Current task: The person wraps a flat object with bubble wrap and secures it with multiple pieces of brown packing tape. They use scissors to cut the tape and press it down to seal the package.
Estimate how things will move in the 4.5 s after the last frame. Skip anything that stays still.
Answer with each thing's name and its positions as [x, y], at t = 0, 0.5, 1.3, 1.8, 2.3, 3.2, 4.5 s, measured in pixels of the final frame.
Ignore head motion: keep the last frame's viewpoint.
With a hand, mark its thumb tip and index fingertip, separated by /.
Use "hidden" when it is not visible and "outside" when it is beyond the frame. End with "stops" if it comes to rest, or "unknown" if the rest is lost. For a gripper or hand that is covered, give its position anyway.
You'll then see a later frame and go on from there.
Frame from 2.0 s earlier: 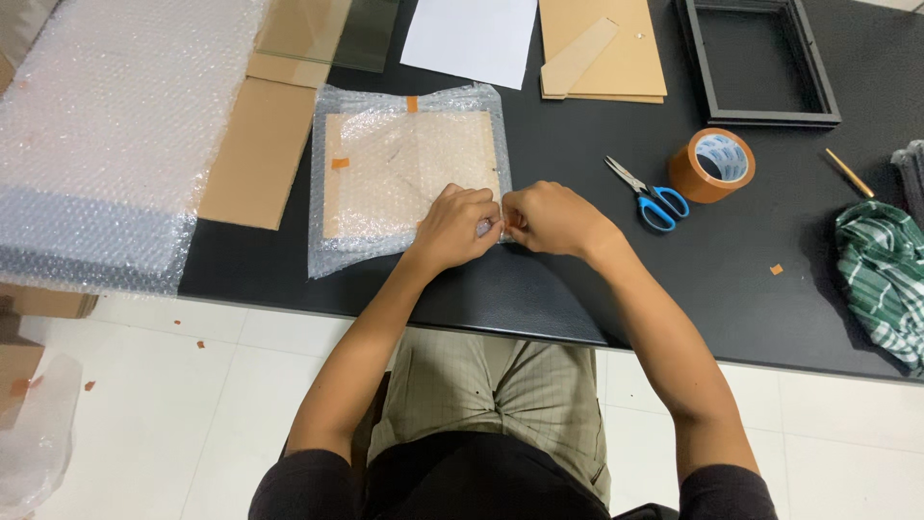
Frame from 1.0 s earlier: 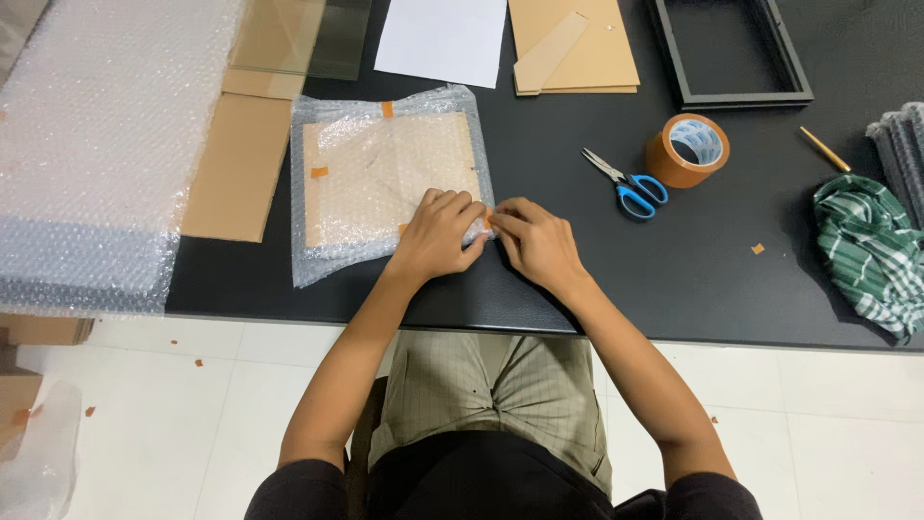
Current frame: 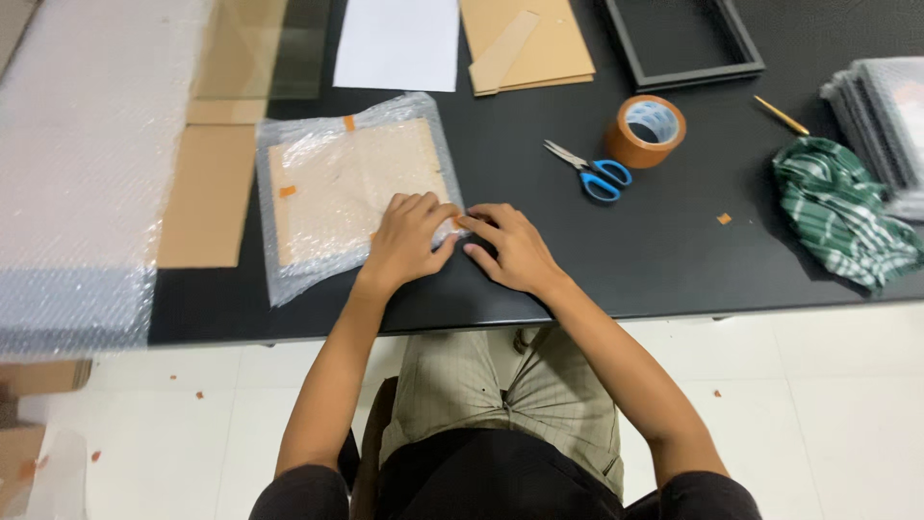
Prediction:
brown packing tape roll: [645, 131] [648, 133] [543, 151] [558, 166] stops
left hand: [453, 241]/[455, 219] [605, 201]/[603, 180] [558, 153]/[557, 140] [560, 171]/[564, 165] [559, 177]/[561, 160] [566, 173]/[572, 140] [562, 158]/[560, 158]
right hand: [466, 246]/[459, 223] [640, 166]/[659, 131] [544, 186]/[550, 175] [567, 170]/[582, 143] [570, 161]/[570, 157] stops

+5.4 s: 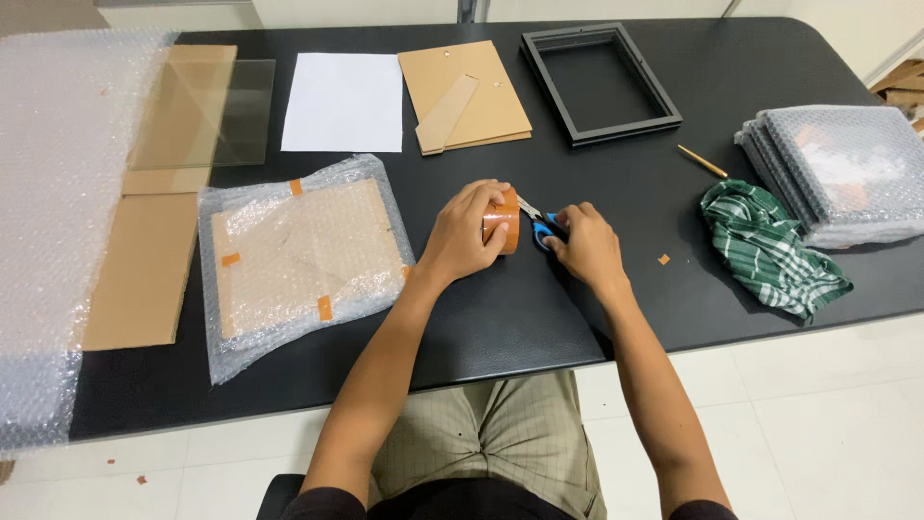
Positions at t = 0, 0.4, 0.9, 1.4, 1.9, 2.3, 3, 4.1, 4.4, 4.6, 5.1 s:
bubble-wrapped flat frame: [305, 261] [305, 261] [305, 261] [305, 261] [305, 261] [305, 261] [305, 261] [305, 261] [319, 247] [338, 237] [339, 239]
brown packing tape roll: [500, 221] [500, 221] [499, 221] [500, 221] [500, 221] [500, 221] [496, 224] [461, 217] stops
blue-handled scissors: [543, 224] [588, 200] [557, 215] [548, 211] [550, 211] [570, 208] [528, 217] [554, 235] stops
small piece of brown tape: hidden hidden hidden hidden hidden hidden hidden [326, 210] [248, 292] [263, 288] [253, 328]
left hand: [505, 229]/[501, 211] [506, 230]/[501, 211] [504, 238]/[502, 211] [504, 239]/[503, 213] [504, 240]/[501, 215] [506, 240]/[498, 207] [504, 240]/[487, 200] [322, 281]/[280, 233] [232, 321]/[209, 317] [251, 317]/[239, 304] [251, 369]/[268, 347]
right hand: [551, 243]/[559, 227] [598, 229]/[604, 211] [581, 236]/[577, 202] [569, 226]/[565, 200] [574, 225]/[568, 203] [576, 224]/[576, 206] [534, 231]/[530, 219] [335, 204]/[335, 204] [273, 319]/[257, 293] [289, 324]/[264, 291] [289, 369]/[259, 332]

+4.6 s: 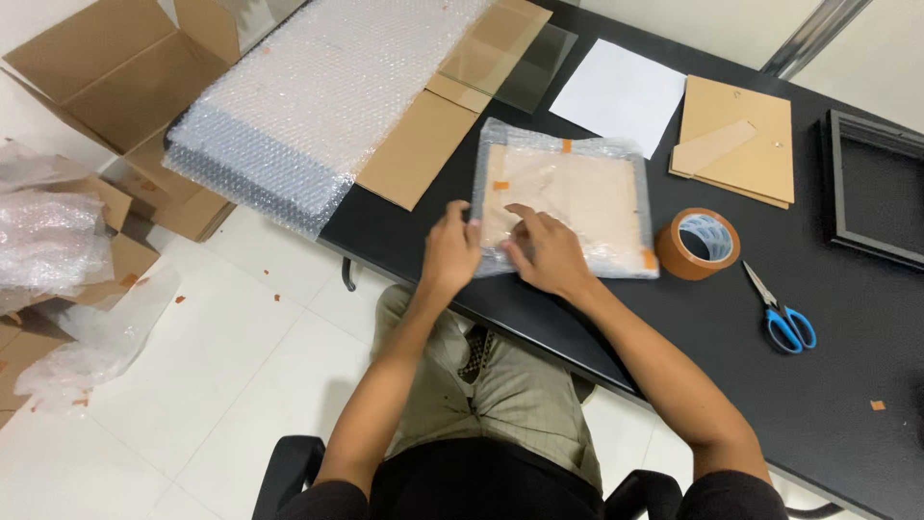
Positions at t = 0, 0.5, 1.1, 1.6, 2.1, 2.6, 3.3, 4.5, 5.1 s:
small piece of brown tape: [507, 208] [491, 232] [493, 222] [506, 211] [508, 209] [524, 205] [529, 189] [512, 240] [512, 239]
left hand: [474, 225]/[468, 211] [456, 263]/[477, 254] [483, 263]/[479, 261] [486, 251]/[484, 254] [503, 282]/[505, 244] [503, 258]/[492, 254] [504, 255]/[504, 254] [500, 243]/[500, 246] [498, 246]/[503, 236]
right hand: [506, 246]/[506, 210] [495, 279]/[495, 238] [502, 264]/[497, 230] [508, 265]/[510, 216] [509, 265]/[515, 216] [509, 258]/[528, 211] [512, 258]/[534, 195] [514, 252]/[517, 240] [517, 250]/[521, 230]

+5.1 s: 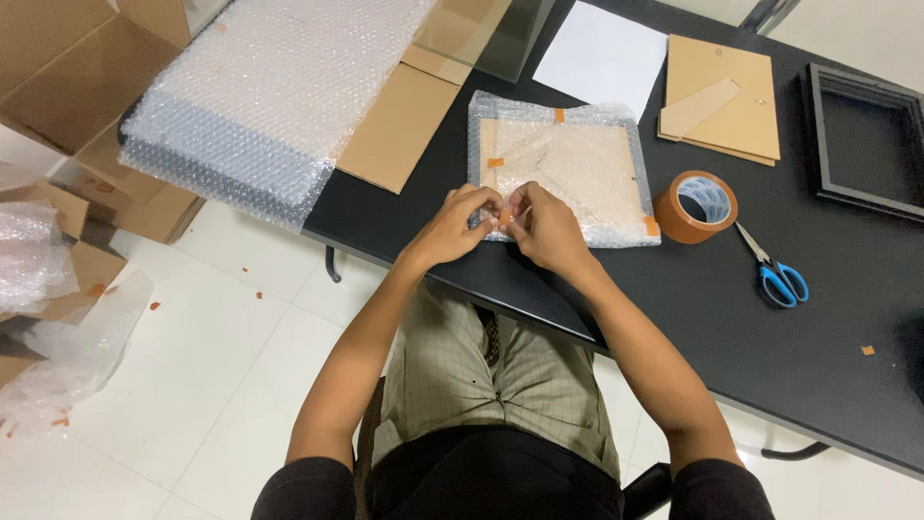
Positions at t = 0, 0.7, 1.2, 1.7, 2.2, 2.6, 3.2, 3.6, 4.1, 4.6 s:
bubble-wrapped flat frame: [560, 172] [557, 172] [558, 180] [554, 178] [556, 177] [547, 200] [544, 201] [563, 207] [532, 209] [541, 187]
small piece of brown tape: [505, 217] [495, 216] [904, 43] stops
left hand: [492, 225]/[496, 214] [487, 222]/[495, 224] [496, 213]/[492, 212] [576, 189]/[573, 166] [578, 198]/[568, 166] [561, 220]/[557, 174] [536, 194]/[532, 154] [510, 189]/[474, 172] [527, 164]/[494, 142] [562, 154]/[546, 117]
right hand: [511, 227]/[514, 206] [503, 233]/[499, 224] [588, 225]/[599, 212] [662, 221]/[683, 202] [648, 186]/[664, 161] [611, 164]/[611, 130] [623, 200]/[637, 186] [628, 186]/[648, 178] [589, 235]/[600, 193] [613, 253]/[630, 203]

